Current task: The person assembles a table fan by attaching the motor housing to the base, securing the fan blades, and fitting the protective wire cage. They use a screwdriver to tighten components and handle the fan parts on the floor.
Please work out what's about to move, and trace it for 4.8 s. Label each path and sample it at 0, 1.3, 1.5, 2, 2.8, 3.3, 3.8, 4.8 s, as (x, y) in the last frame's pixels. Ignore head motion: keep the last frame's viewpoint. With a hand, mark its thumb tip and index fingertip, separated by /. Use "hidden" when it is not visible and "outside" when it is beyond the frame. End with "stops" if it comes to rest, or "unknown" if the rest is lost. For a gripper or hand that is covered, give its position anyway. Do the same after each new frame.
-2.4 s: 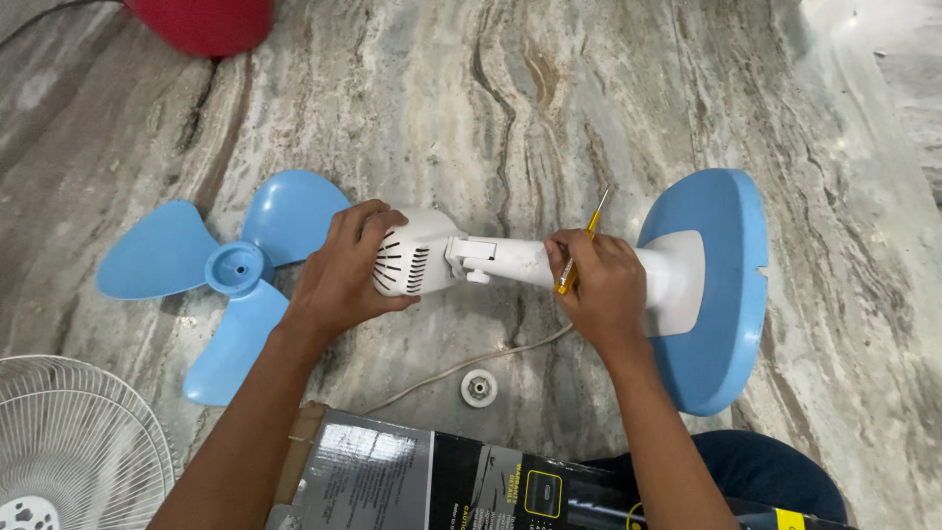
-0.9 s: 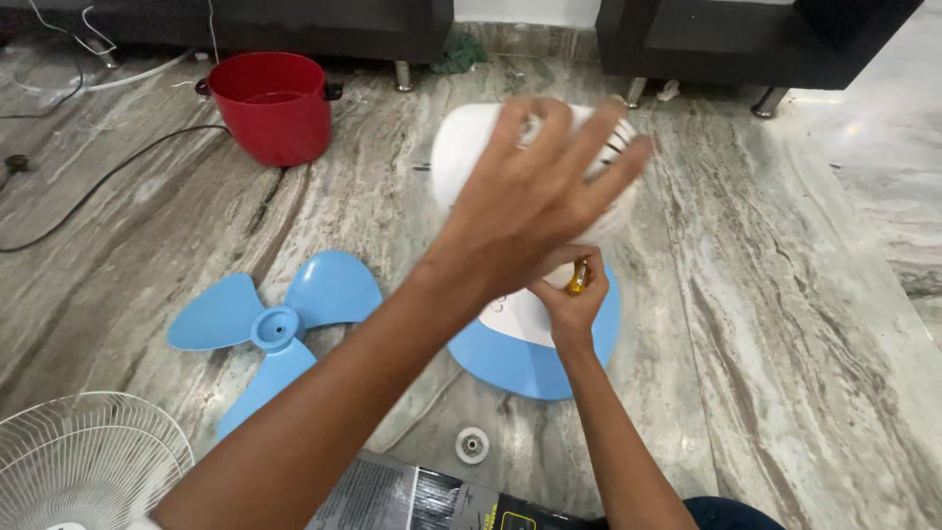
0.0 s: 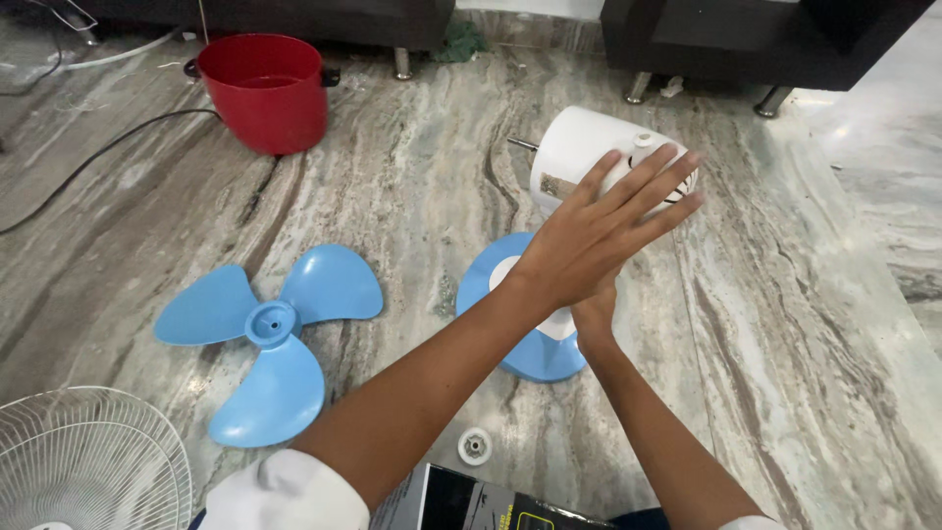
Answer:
table fan body with blue base: (577, 258) (547, 272) stops
yellow screwdriver: hidden (183, 404) (222, 419) (158, 392) (163, 253) (402, 216) (602, 235) (463, 195)
white wire fan grille: (81, 474) (81, 474) (81, 474) outside outside (210, 303) (411, 291) (354, 200)
white vented motor cover: hidden outside outside outside (148, 362) (306, 317) (384, 302) (311, 265)
left hand: (632, 232)/(708, 189) outside outside outside (216, 363)/(150, 354) (350, 349)/(280, 267) (408, 304)/(367, 257) (311, 250)/(289, 253)
right hand: (567, 268)/(600, 252) (182, 419)/(205, 407) (217, 446)/(254, 413) (143, 417)/(151, 412) (158, 249)/(158, 237) (408, 197)/(392, 194) (592, 228)/(604, 217) (446, 200)/(459, 197)

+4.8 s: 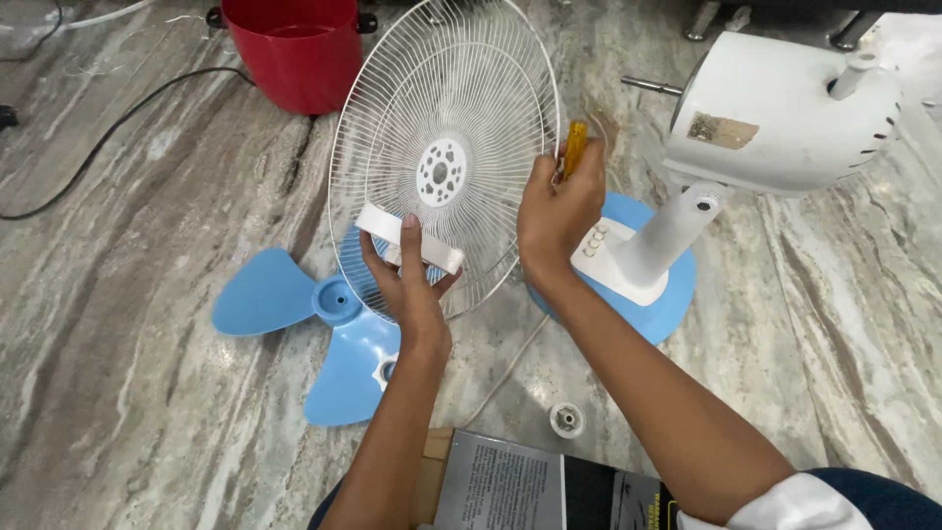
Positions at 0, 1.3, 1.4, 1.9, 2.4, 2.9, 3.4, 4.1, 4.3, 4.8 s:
yellow screwdriver: (573, 152) (538, 257) (539, 260) (549, 266) (454, 379) (429, 423) (384, 399) (376, 379) (368, 350) (452, 408)
white wire fan grille: (443, 165) (451, 202) stops
white vented motor cover: (411, 241) (482, 272) (487, 276) (505, 252) (477, 242) stops
blue three-blade propeller: (337, 299) (337, 299) (337, 299) (337, 299) (337, 299) (337, 299) (337, 299) (329, 294) (320, 274) (329, 281)
left hand: (408, 224)/(362, 230) (440, 245)/(485, 255) (448, 250)/(475, 261) (484, 270)/(440, 252) (405, 284)/(387, 270) (380, 313)/(374, 304) (302, 399)/(303, 380) (372, 515)/(384, 464) (358, 473)/(350, 432) (330, 416)/(295, 397)
right hand: (551, 159)/(568, 154) (519, 270)/(517, 277) (516, 273)/(516, 283) (523, 271)/(529, 272) (437, 402)/(444, 401) (407, 438)/(438, 435) (369, 420)/(401, 406) (390, 384)/(367, 355) (376, 359)/(363, 329) (449, 430)/(435, 401)

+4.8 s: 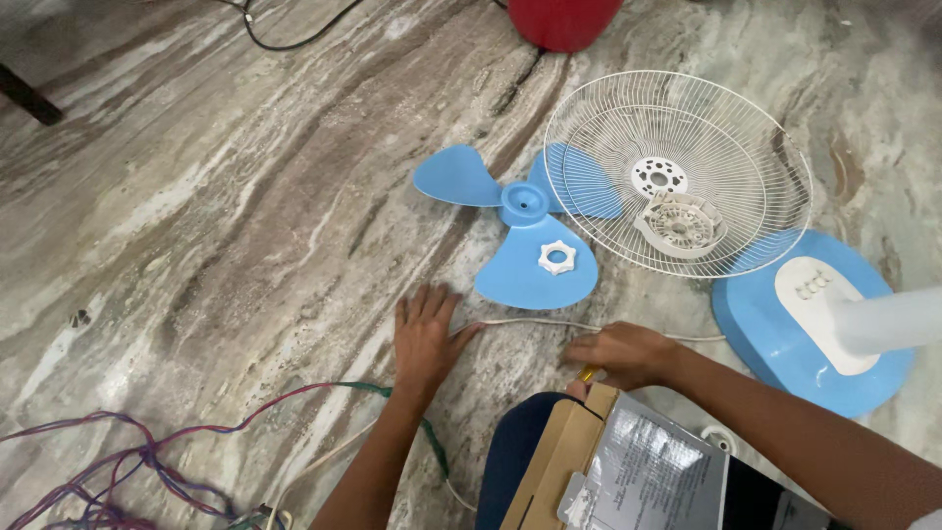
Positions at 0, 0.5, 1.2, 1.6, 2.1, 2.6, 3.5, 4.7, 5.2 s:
yellow screwdriver: (589, 375) (542, 331) (658, 387) (683, 407) (692, 360) (677, 290) (579, 310) (762, 393) (810, 423)
white wire fan grille: (668, 175) (668, 175) (668, 175) (668, 175) (668, 175) (668, 175) (570, 191) (555, 187) (555, 187)
blue three-blade propeller: (524, 205) (524, 205) (524, 205) (524, 205) (524, 205) (509, 194) (363, 237) (355, 227) (355, 227)
left hand: (481, 325)/(458, 294) (473, 319)/(451, 295) (530, 448)/(554, 401) (519, 484)/(532, 428) (515, 347)/(482, 298) (505, 279)/(431, 241) (359, 358)/(341, 324) (459, 360)/(433, 306) (463, 358)/(448, 315)
right hand: (579, 392)/(572, 361) (553, 338)/(545, 317) (668, 395)/(657, 376) (687, 413)/(680, 399) (705, 363)/(700, 346) (707, 295)/(689, 280) (604, 311)/(585, 295) (746, 401)/(750, 410) (796, 424)/(802, 423)

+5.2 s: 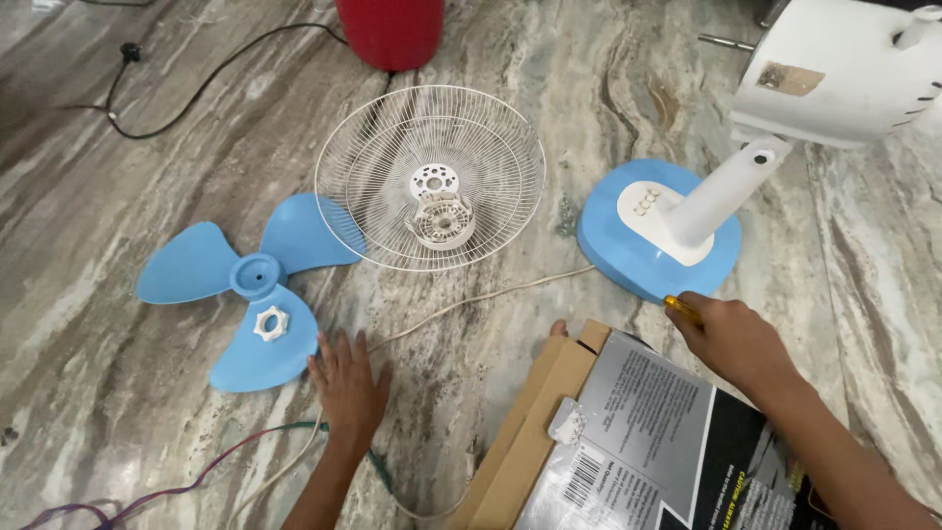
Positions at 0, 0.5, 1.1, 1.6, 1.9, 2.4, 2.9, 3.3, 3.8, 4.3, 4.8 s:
yellow screwdriver: (683, 311) (713, 324) (702, 346) (653, 352) (620, 366) (603, 325) (594, 312) (584, 288) (581, 278) (561, 255) (646, 282)
round white blade cap: (621, 355) (621, 355) (621, 355) (621, 355) (620, 354) (608, 306) (593, 287) (579, 264) (574, 261) (526, 240) (526, 240)
white power cord: (434, 314) (434, 314) (434, 314) (434, 314) (434, 314) (434, 314) (434, 314) (455, 318) stops
left hand: (393, 366)/(365, 332) (483, 410)/(489, 376) (440, 329)/(441, 311) (446, 321)/(445, 312) (445, 322)/(444, 313) (446, 323)/(444, 315) (447, 322)/(447, 314) (459, 325)/(446, 327) (432, 288)/(417, 262) (443, 278)/(459, 255) (482, 268)/(488, 250)
right hand: (670, 316)/(680, 314) (698, 328)/(710, 332) (690, 353)/(696, 353) (657, 388)/(648, 332) (623, 398)/(608, 334) (595, 337)/(595, 301) (604, 310)/(584, 283) (583, 281)/(578, 260) (591, 277)/(572, 252) (565, 257)/(551, 235) (632, 295)/(636, 246)

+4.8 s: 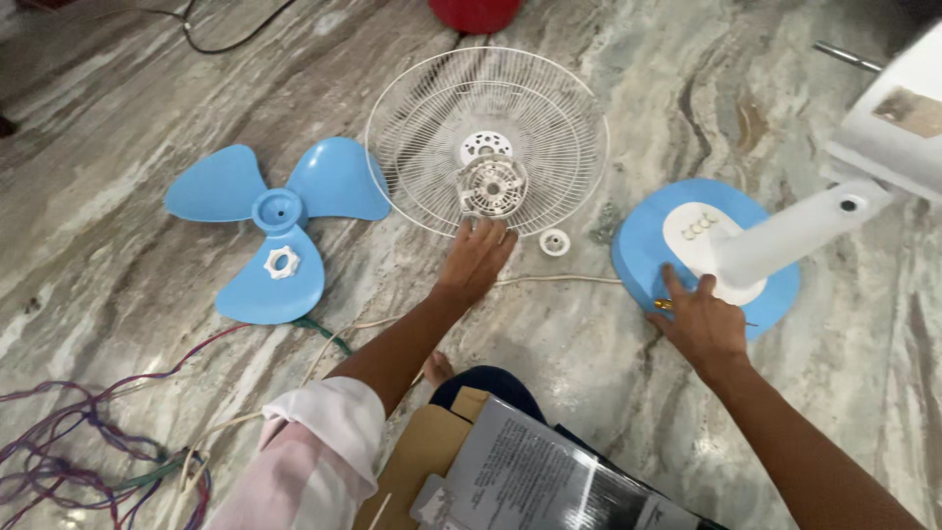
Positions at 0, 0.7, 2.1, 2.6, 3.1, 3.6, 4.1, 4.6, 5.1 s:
table fan body with blue base: (792, 233) (822, 246) (890, 284) (905, 291) (840, 281) (843, 285) (827, 276) (794, 248) (774, 253)
yellow screwdriver: (670, 306) (723, 357) outside (915, 376) (912, 373) (828, 342) (812, 348) (883, 327) outside
white power cord: (508, 281) (547, 284) (527, 251) (522, 260) (482, 255) stops
left hand: (497, 250)/(508, 233) (529, 286)/(539, 280) (519, 255)/(529, 246) (514, 257)/(505, 256) (649, 326)/(619, 290) (668, 334)/(621, 292) (669, 408)/(730, 345) (682, 380)/(721, 301) (665, 373)/(720, 306)
right hand: (651, 317)/(669, 265) (745, 363)/(724, 313) outside (840, 334)/outside (848, 325)/outside (782, 294)/(865, 318) (786, 305)/(847, 318) (828, 310)/(894, 296) outside

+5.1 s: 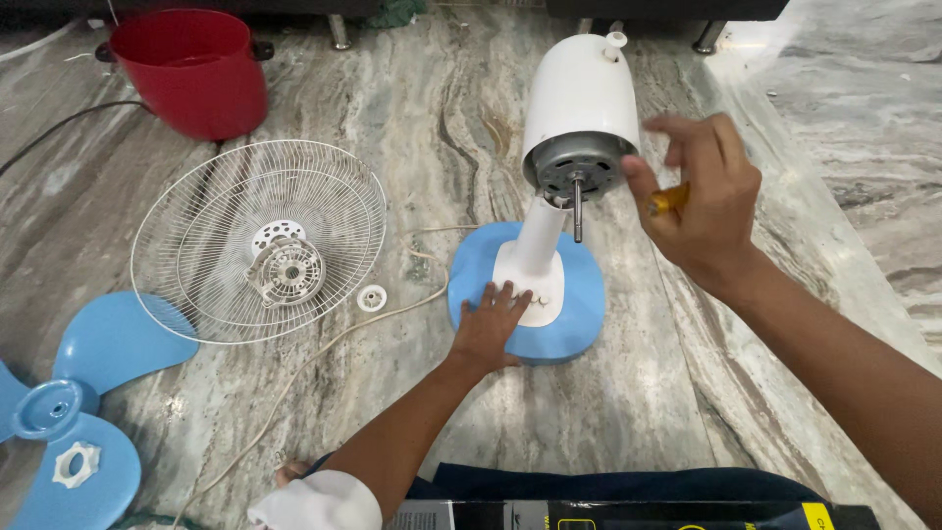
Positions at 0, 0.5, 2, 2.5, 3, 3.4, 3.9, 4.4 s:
yellow screwdriver: (670, 199) (614, 131) (647, 221) (585, 277) (498, 309) (415, 319) (374, 297) (326, 281)
left hand: (518, 367)/(528, 291) (514, 367)/(527, 291) (516, 373)/(526, 296) (486, 377)/(492, 315) (275, 416)/(271, 397) (241, 448)/(237, 436) (223, 455)/(229, 431) (228, 461)/(230, 434)
right hand: (619, 160)/(652, 131) (571, 164)/(582, 67) (677, 168)/(619, 187) (566, 272)/(568, 284) (478, 324)/(487, 319) (411, 327)/(414, 318) (359, 297)/(379, 290) (341, 275)/(322, 277)

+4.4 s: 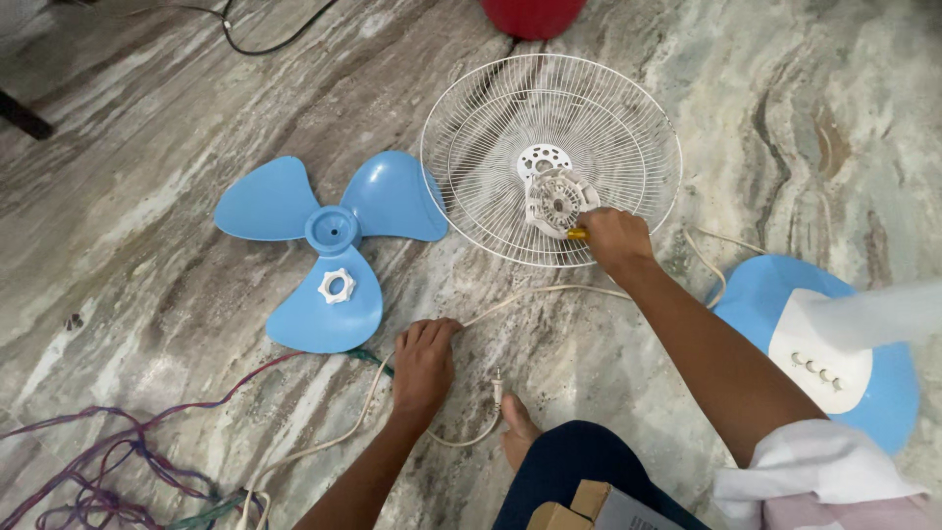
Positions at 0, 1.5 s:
yellow screwdriver: (578, 233) outside
white vented motor cover: (561, 203) (868, 327)
left hand: (443, 348)/(456, 328) (865, 308)/(803, 255)
right hand: (598, 235)/(576, 227) outside/(926, 356)

